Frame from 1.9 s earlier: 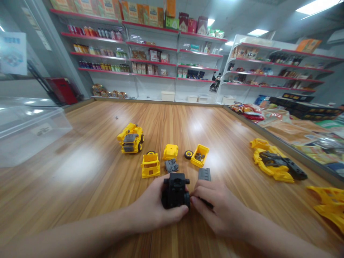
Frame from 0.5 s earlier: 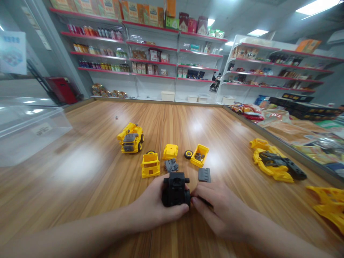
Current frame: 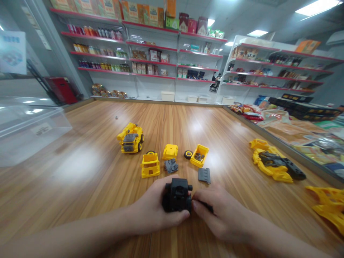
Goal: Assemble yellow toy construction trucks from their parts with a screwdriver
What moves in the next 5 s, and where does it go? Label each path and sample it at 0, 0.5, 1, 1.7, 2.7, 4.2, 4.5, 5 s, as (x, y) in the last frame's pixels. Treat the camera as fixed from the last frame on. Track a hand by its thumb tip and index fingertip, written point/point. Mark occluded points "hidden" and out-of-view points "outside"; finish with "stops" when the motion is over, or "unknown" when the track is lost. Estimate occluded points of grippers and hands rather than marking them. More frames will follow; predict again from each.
black toy truck chassis: (177, 196) (176, 193) (178, 188) (182, 202) (172, 214) (174, 199) (174, 195) (175, 191)
black toy screwdriver: (206, 206) (204, 207) (206, 204) (208, 195) (204, 205) (209, 205) (211, 199) (210, 200)
left hand: (187, 216)/(186, 196) (188, 213)/(186, 192) (184, 195)/(184, 184) (184, 208)/(193, 197) (188, 209)/(193, 194) (190, 215)/(193, 198) (188, 204)/(192, 187) (178, 195)/(191, 178)
right hand: (196, 207)/(200, 216) (197, 206)/(200, 214) (199, 209)/(198, 210) (197, 195)/(202, 206) (196, 205)/(200, 212) (195, 211)/(192, 191) (200, 201)/(197, 195) (199, 200)/(196, 198)

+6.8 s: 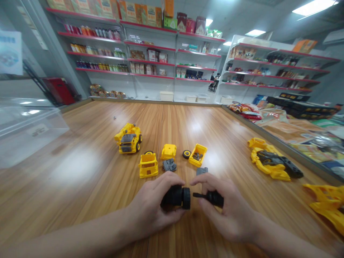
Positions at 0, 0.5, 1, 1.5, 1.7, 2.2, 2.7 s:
black toy truck chassis: (173, 197) (173, 197) (177, 206) (180, 206) (180, 207) (179, 218) (178, 218)
black toy screwdriver: (211, 198) (208, 199) (208, 196) (210, 181) (210, 179) (196, 202) (203, 188)
left hand: (180, 205)/(185, 187) (181, 204)/(188, 186) (182, 214)/(190, 198) (176, 197)/(183, 188) (176, 199)/(184, 189) (175, 207)/(187, 201) (174, 204)/(184, 196)
right hand: (202, 203)/(194, 192) (193, 207)/(189, 189) (195, 202)/(191, 199) (202, 180)/(200, 182) (205, 177)/(201, 179) (194, 202)/(189, 205) (197, 186)/(192, 187)

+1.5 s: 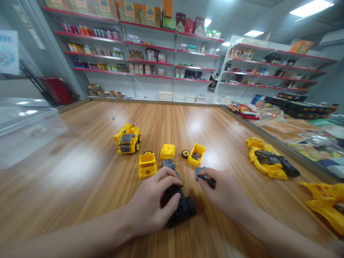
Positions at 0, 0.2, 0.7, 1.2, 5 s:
black toy truck chassis: (179, 205) (179, 207) (178, 217) (176, 217) (174, 216)
black toy screwdriver: (209, 181) (209, 179) (195, 201) (202, 188) (187, 179)
left hand: (175, 196)/(182, 187) (175, 198)/(183, 188) (174, 206)/(186, 200) (173, 204)/(183, 196) (173, 179)/(174, 182)
right hand: (201, 179)/(199, 181) (203, 177)/(200, 179) (193, 201)/(188, 204) (196, 186)/(191, 186) unknown

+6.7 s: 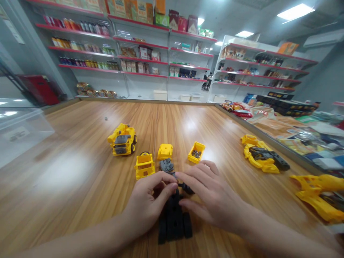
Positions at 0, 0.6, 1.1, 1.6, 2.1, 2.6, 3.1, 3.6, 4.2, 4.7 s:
black toy truck chassis: (174, 219) (176, 214) (176, 207) (178, 210) (177, 210) (175, 203) (174, 207) (176, 213) (177, 202) (176, 196)
black toy screwdriver: (185, 187) (199, 193) (205, 193) (207, 195) (206, 196) (203, 197) (207, 178) (199, 187) hidden hidden
black toy wheel with yellow hub: (189, 179) (190, 187) (189, 183) (189, 184) (188, 185) (183, 184) (184, 186) (185, 191) (187, 185) (188, 187)
left hand: (174, 186)/(175, 188) (185, 233)/(188, 192) (191, 237)/(188, 177) (188, 247)/(189, 180) (187, 246)/(188, 180) (189, 229)/(185, 179) (185, 237)/(184, 188) (186, 246)/(187, 186) (180, 219)/(188, 181) (172, 205)/(182, 178)
right hand: (184, 199)/(178, 177) (192, 196)/(194, 192) (192, 196)/(187, 186) (192, 197)/(183, 181) (193, 196)/(181, 178) (192, 193)/(179, 176) (199, 184)/(196, 178) (196, 190)/(194, 192) (194, 186)/(196, 192) (194, 190)/(197, 198)

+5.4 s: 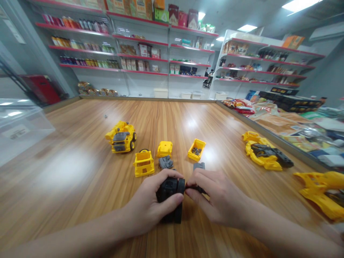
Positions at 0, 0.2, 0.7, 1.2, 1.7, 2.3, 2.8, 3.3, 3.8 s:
black toy screwdriver: (197, 188) (196, 190) (199, 193) (200, 194) stops
black toy wheel with yellow hub: (181, 186) (182, 188) (181, 188) (180, 191) (181, 190) (182, 192) (182, 192) (183, 194) (184, 189)
left hand: (180, 197)/(182, 182) (181, 197)/(183, 183) (179, 199)/(181, 181) (178, 202)/(181, 183) (180, 204)/(182, 183) (181, 205)/(183, 184) (182, 206)/(183, 185) (181, 206)/(184, 185) (176, 194)/(177, 171)
right hand: (192, 193)/(191, 193) (193, 194)/(192, 197) (191, 195)/(195, 202) (190, 196)/(199, 207) (191, 195)/(197, 202) (192, 197)/(198, 206) (192, 198)/(195, 201) (191, 199)/(203, 210) (185, 204)/(182, 180)

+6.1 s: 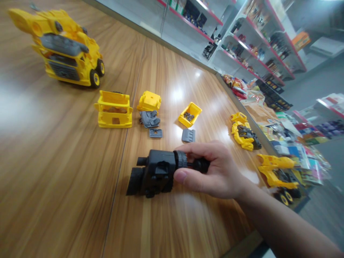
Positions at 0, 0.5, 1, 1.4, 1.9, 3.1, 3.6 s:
black toy truck chassis: (156, 173) (153, 175) (156, 161) (159, 153) (157, 158) (161, 170) (160, 172)
black toy screwdriver: (198, 165) (199, 166) (198, 161) (205, 155) (202, 160) (194, 147) (191, 148)
black toy wheel with yellow hub: (181, 162) (177, 164) (176, 153) (175, 147) (175, 154) (176, 151) (175, 158)
right hand: (175, 179)/(172, 168) (175, 183)/(170, 169) (176, 166)/(176, 162) (192, 157)/(191, 154) (185, 162)/(191, 165) (177, 152)/(175, 146) (179, 148)/(177, 152)

